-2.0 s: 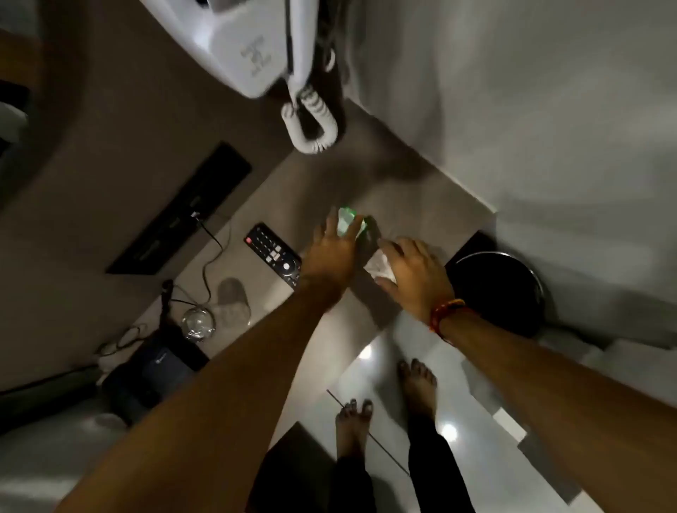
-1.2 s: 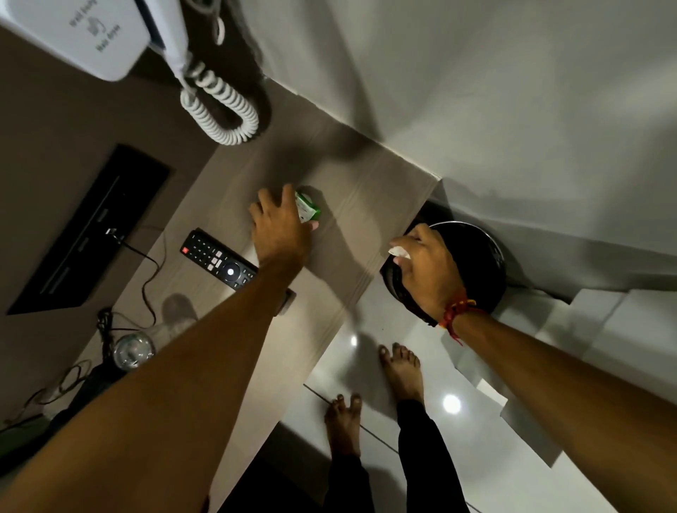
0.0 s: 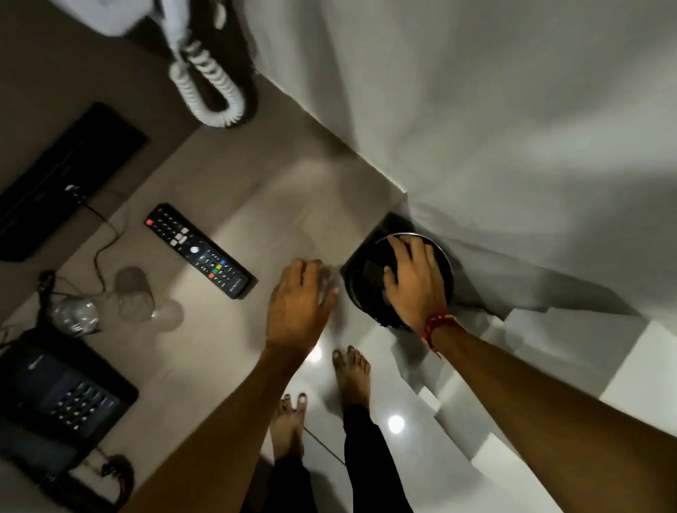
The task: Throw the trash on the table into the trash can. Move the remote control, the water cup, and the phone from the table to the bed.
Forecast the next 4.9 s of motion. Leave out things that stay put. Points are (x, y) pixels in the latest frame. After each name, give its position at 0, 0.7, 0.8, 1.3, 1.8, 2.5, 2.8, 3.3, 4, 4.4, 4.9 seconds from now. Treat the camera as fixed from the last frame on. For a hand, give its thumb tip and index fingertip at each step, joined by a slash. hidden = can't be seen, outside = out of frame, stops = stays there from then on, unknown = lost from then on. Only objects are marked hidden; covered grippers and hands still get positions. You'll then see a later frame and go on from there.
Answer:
black remote control: (199, 251) (212, 241) (215, 248) (9, 392) outside outside stops
clear drinking glass: (97, 312) (103, 307) (109, 305) outside outside outside stops
black desk phone: (58, 400) (58, 400) (58, 400) (58, 400) (58, 400) (58, 400) (58, 400) (44, 401) outside outside outside
left hand: (335, 287)/(319, 266) (133, 305)/(84, 304) (137, 305)/(92, 303) outside outside outside outside outside outside outside outside
right hand: (389, 270)/(395, 242) (178, 275)/(198, 251) (182, 280)/(201, 264) outside outside outside outside (4, 389)/(43, 365) outside outside outside

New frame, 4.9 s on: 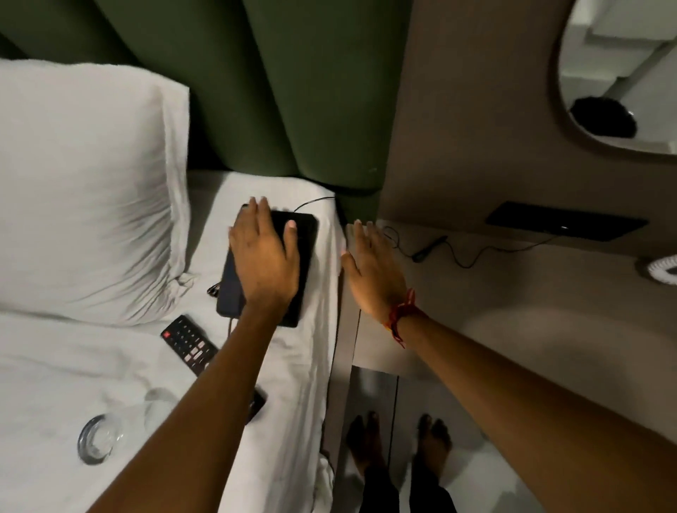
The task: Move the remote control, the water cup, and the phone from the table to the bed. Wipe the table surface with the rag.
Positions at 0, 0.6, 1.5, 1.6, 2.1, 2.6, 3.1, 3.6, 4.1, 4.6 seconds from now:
green rag: hidden outside outside outside outside (444, 334) (409, 322) (433, 281) (492, 294) (547, 339)
left hand: (286, 220)/(260, 200) outside outside outside outside (409, 328)/(406, 310) (375, 331)/(372, 303) (396, 339)/(383, 313) (432, 331)/(414, 306) (462, 334)/(446, 306)
right hand: (345, 250)/(359, 222) outside outside outside outside (444, 325)/(450, 316) (390, 334)/(388, 304) (414, 292)/(413, 265) (463, 302)/(459, 279) (509, 355)/(497, 328)

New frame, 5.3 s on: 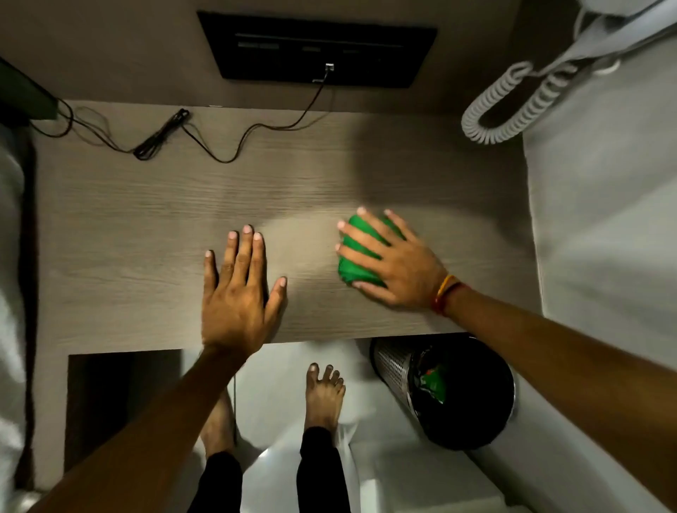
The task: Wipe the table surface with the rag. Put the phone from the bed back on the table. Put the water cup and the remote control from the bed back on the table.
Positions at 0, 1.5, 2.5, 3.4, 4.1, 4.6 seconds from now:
black desk phone: outside outside outside (126, 201) (108, 203) (108, 203)
green rag: (370, 249) (154, 323) stops
left hand: (278, 278)/(251, 237) outside outside (51, 187)/(63, 183) unknown
right hand: (355, 279)/(340, 242) outside outside (114, 189)/(170, 157) outside outside

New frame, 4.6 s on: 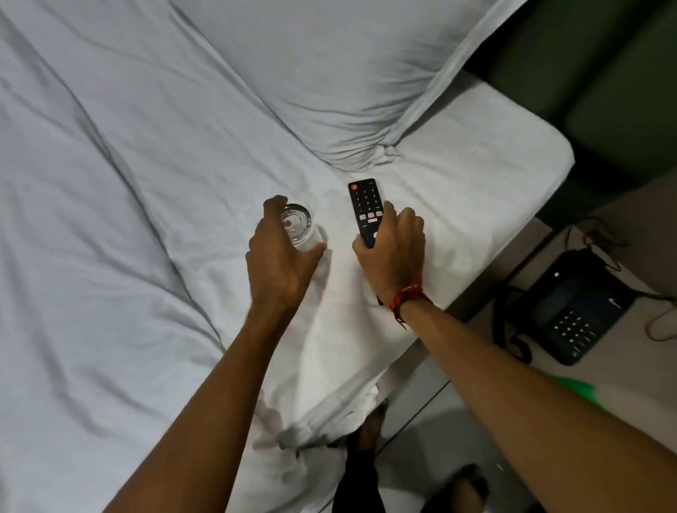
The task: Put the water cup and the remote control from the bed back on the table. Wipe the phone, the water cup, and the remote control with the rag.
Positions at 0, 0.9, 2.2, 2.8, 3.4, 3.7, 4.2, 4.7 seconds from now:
black remote control: (372, 227) outside outside stops
clear drinking glass: (298, 227) (673, 317) outside stops
green rag: (578, 390) (578, 390) (601, 425) (653, 380) (592, 297) (578, 320) (639, 311) (613, 347)
left hand: (324, 247)/(287, 204) outside (534, 356)/(526, 307) (509, 357)/(511, 323) (508, 368)/(510, 331) (522, 368)/(515, 330) (517, 366)/(513, 328) (524, 368)/(516, 326)
right hand: (363, 236)/(388, 209) outside (591, 399)/(614, 400) (625, 368)/(643, 371) (557, 316)/(562, 285) (556, 328)/(568, 303) (598, 317)/(619, 289) (569, 357)/(586, 325)

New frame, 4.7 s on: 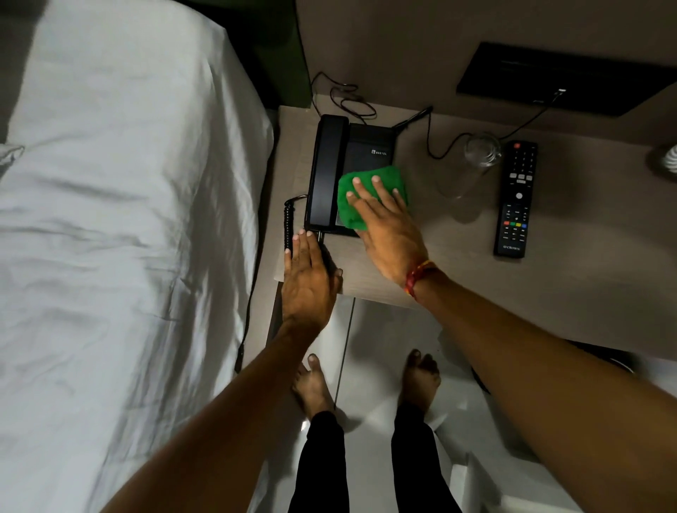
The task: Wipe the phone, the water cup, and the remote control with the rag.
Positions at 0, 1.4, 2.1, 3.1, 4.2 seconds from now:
clear drinking glass: (475, 160) (457, 193) (464, 166) (438, 159) (455, 173)
green rag: (371, 197) (596, 132) (621, 160) outside (629, 198)
left hand: (337, 265)/(308, 232) (452, 178)/(457, 178) (485, 175)/(483, 162) (442, 112)/(477, 132) (515, 194)/(523, 210)
right hand: (363, 228)/(353, 189) (507, 191)/(497, 158) (523, 204)/(522, 172) (512, 202)/(510, 169) (555, 202)/(554, 194)

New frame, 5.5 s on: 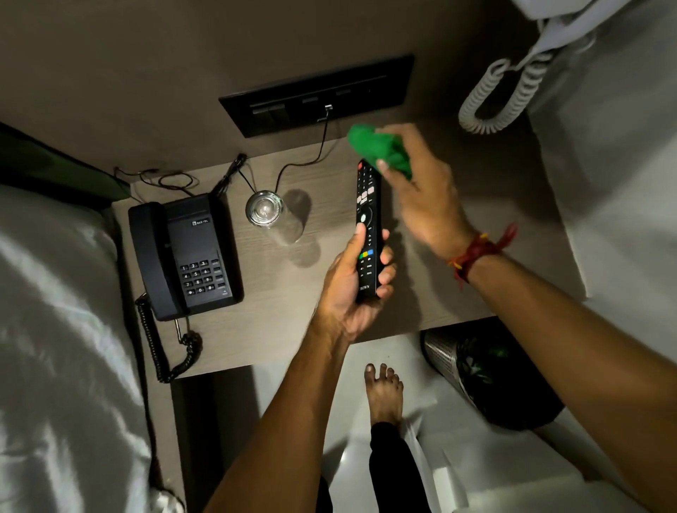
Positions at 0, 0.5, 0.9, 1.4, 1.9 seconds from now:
black remote control: (368, 227) (355, 203) (365, 220) (369, 238) (369, 238)
green rag: (381, 149) (414, 262) (481, 267) (551, 454) outside
left hand: (363, 228)/(389, 238) (352, 205)/(374, 219) (374, 223)/(358, 238) (524, 365)/(534, 404) outside
right hand: (384, 163)/(384, 135) (419, 250)/(413, 232) (515, 252)/(502, 241) (601, 463)/(605, 435) outside

